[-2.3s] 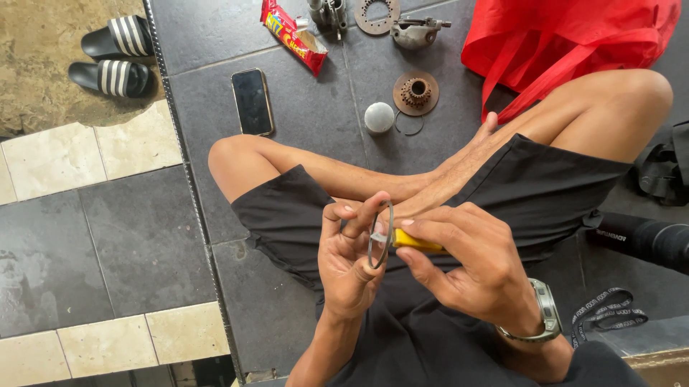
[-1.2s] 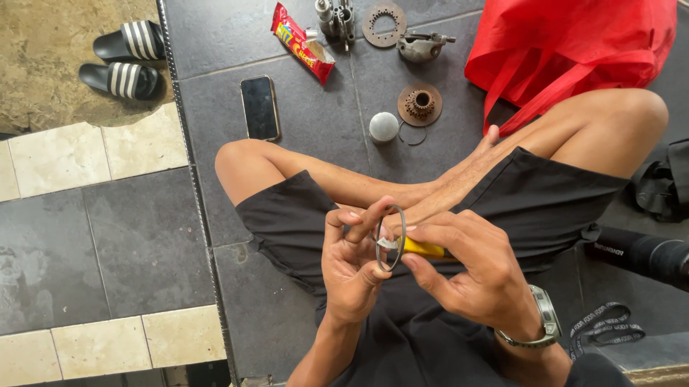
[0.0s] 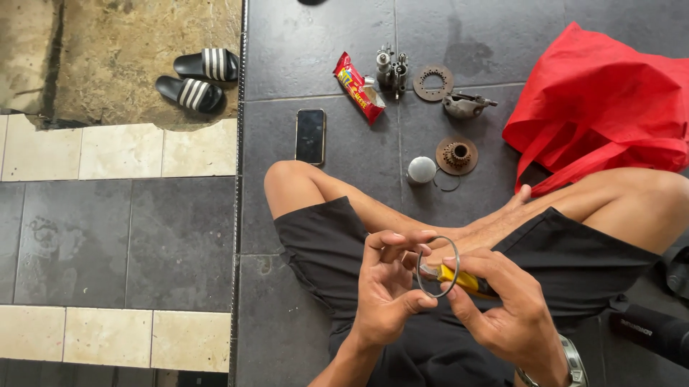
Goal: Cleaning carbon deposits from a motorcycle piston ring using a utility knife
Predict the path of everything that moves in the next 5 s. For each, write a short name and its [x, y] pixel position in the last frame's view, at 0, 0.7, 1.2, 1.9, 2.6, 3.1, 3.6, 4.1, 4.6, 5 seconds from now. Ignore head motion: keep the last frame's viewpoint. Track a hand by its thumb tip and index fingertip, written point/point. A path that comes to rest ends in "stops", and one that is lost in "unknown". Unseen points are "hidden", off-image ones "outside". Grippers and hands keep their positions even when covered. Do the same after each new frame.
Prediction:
thin metal piston ring: [438, 267] [453, 266] [463, 278] [463, 286] [446, 263] [436, 255] [447, 259] [451, 261] [443, 262] [438, 275]
yellow utility knife: [463, 279] [499, 274] [502, 282] [509, 287] [487, 280] [482, 276] [504, 268] [502, 279] [504, 281] [480, 290]
left hand: [435, 306]/[400, 240] [453, 306]/[420, 240] [458, 319]/[429, 241] [466, 329]/[462, 249] [454, 300]/[439, 230] [441, 297]/[432, 228] [455, 311]/[439, 232] [461, 313]/[422, 213] [449, 310]/[394, 202] [444, 321]/[392, 213]
right hand: [449, 292]/[450, 266] [468, 285]/[469, 239] [471, 307]/[486, 249] [484, 320]/[488, 246] [474, 293]/[478, 263] [468, 289]/[468, 257] [458, 284]/[462, 231] [463, 290]/[458, 286] [486, 291]/[464, 267] [474, 302]/[467, 276]

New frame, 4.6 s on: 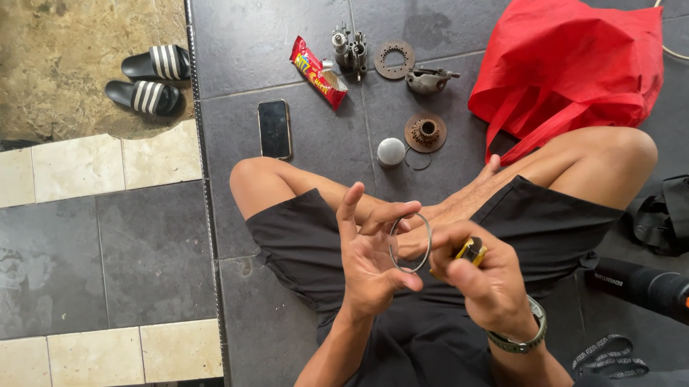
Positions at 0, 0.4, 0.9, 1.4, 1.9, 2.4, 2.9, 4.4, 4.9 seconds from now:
thin metal piston ring: [410, 242] [406, 256] [412, 263] [411, 265] [415, 269] [414, 268] [412, 267] [413, 247] [412, 249]
yellow utility knife: [470, 254] [451, 264] [434, 275] [433, 277] [432, 277] [432, 266] [439, 277] [433, 242] [445, 246]
left hand: [419, 289]/[358, 186] [414, 301]/[357, 197] [411, 307]/[361, 203] [412, 307]/[362, 206] [417, 310]/[364, 206] [413, 309]/[365, 208] [411, 309]/[365, 205] [424, 289]/[372, 212] [426, 289]/[370, 218]
right hand: [454, 266]/[432, 244] [445, 276]/[437, 252] [420, 291]/[416, 264] [425, 291]/[419, 269] [422, 293]/[415, 266] [415, 278]/[415, 249] [424, 293]/[420, 262] [426, 248]/[425, 234] [423, 251]/[431, 228]

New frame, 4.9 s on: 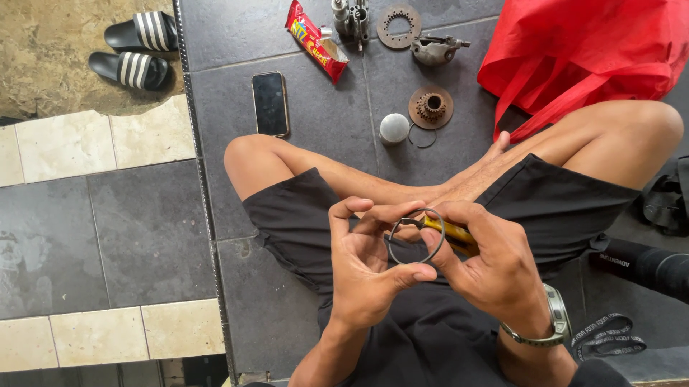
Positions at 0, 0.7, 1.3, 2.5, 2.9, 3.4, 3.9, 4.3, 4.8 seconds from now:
thin metal piston ring: [416, 236] [408, 234] [425, 242] [400, 232] [403, 229] [472, 253] [447, 232] [420, 227] [419, 225]
yellow utility knife: [451, 231] [456, 236] [470, 233] [447, 235] [448, 232] [525, 267] [504, 245] [464, 234] [460, 233]
left hand: [430, 280]/[368, 202] [423, 274]/[370, 201] [428, 284]/[383, 201] [393, 263]/[367, 194] [394, 262]/[368, 195] [466, 279]/[445, 213] [444, 257]/[422, 196] [409, 258]/[383, 198] [407, 255]/[381, 196]
right hand: [426, 237]/[436, 212] [431, 226]/[424, 196] [447, 234]/[442, 207] [425, 242]/[434, 221] [427, 238]/[430, 200] [507, 269]/[515, 234] [482, 245]/[497, 227] [448, 236]/[452, 221] [443, 233]/[445, 217]

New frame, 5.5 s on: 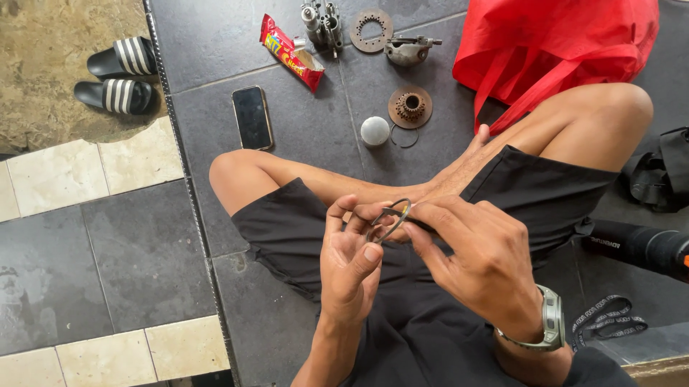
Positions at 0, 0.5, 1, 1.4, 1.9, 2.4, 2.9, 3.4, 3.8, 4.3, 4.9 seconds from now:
thin metal piston ring: [389, 221] [387, 224] [389, 227] [389, 228] [387, 230] [380, 235] [385, 234] [385, 228] [385, 230] [381, 221] [382, 219]
yellow utility knife: [422, 225] [414, 228] [413, 228] [416, 228] [416, 237] [411, 233] [422, 226] [422, 221] [425, 225] [420, 219] [416, 225]
left hand: [377, 253]/[355, 197] [374, 254]/[354, 196] [376, 257]/[355, 196] [377, 260]/[356, 196] [370, 258]/[356, 196] [362, 263]/[358, 193] [371, 265]/[355, 194] [373, 260]/[353, 194] [371, 260]/[354, 193] [373, 251]/[348, 200] [376, 250]/[350, 201]
right hand: [412, 223]/[411, 207] [404, 232]/[405, 217] [406, 234]/[407, 221] [408, 235]/[412, 220] [404, 241]/[405, 229] [408, 244]/[410, 229] [417, 231]/[409, 203] [416, 223]/[408, 197] [415, 228]/[407, 201] [411, 221]/[413, 206] [405, 223]/[406, 207]

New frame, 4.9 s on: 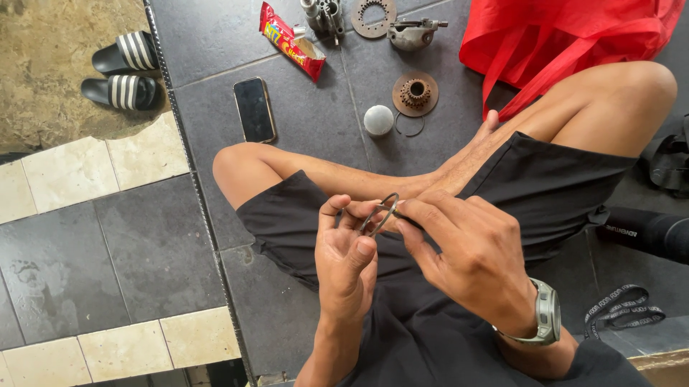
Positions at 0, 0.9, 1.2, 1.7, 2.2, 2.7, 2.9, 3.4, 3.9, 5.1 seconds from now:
thin metal piston ring: [379, 215] [378, 214] [378, 213] [379, 213] [379, 213] [380, 212] [381, 212] [388, 214] [399, 213] [401, 209]
yellow utility knife: [412, 221] [412, 215] [411, 218] [410, 221] [405, 219] [403, 218] [403, 218] [421, 212] [433, 213] [440, 220]
left hand: [371, 247]/[347, 196] [369, 243]/[345, 196] [371, 243]/[345, 196] [373, 244]/[347, 196] [372, 243]/[348, 195] [373, 240]/[350, 195] [374, 240]/[349, 195] [381, 242]/[356, 195] [387, 246]/[362, 194] [382, 239]/[367, 187]
right hand: [401, 220]/[401, 204] [406, 215]/[404, 197] [406, 217]/[402, 198] [404, 218]/[400, 201] [403, 221]/[399, 205] [407, 220]/[399, 204] [406, 219]/[400, 202] [418, 211]/[406, 187] [425, 211]/[413, 187] [421, 217]/[414, 187]

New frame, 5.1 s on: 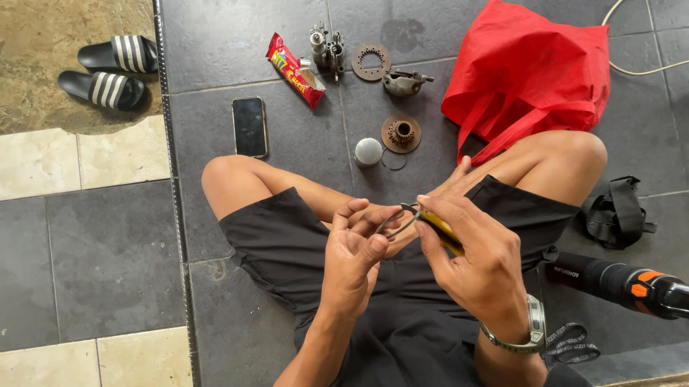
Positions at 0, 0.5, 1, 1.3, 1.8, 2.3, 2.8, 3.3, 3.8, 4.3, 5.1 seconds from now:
thin metal piston ring: [398, 221] [400, 225] [398, 227] [395, 225] [392, 221] [398, 226] [398, 224] [369, 211] [371, 208] [378, 210] [392, 217]
yellow utility knife: [440, 229] [434, 237] [425, 237] [441, 244] [453, 236] [421, 244] [419, 242] [433, 247] [470, 231] [503, 238] [467, 269]
left hand: [383, 246]/[363, 202] [384, 247]/[365, 204] [385, 249]/[364, 203] [379, 249]/[361, 202] [369, 241]/[361, 201] [397, 260]/[350, 203] [399, 262]/[351, 206] [341, 231]/[351, 201] [345, 227]/[352, 200] [357, 232]/[356, 199] [374, 239]/[364, 199]
right hand: [421, 227]/[421, 199] [418, 235]/[419, 221] [413, 236]/[410, 220] [420, 245]/[422, 225] [431, 248]/[426, 211] [419, 259]/[421, 232] [416, 256]/[418, 229] [421, 267]/[431, 233] [473, 247]/[488, 223] [541, 232]/[529, 218] [432, 247]/[440, 225]

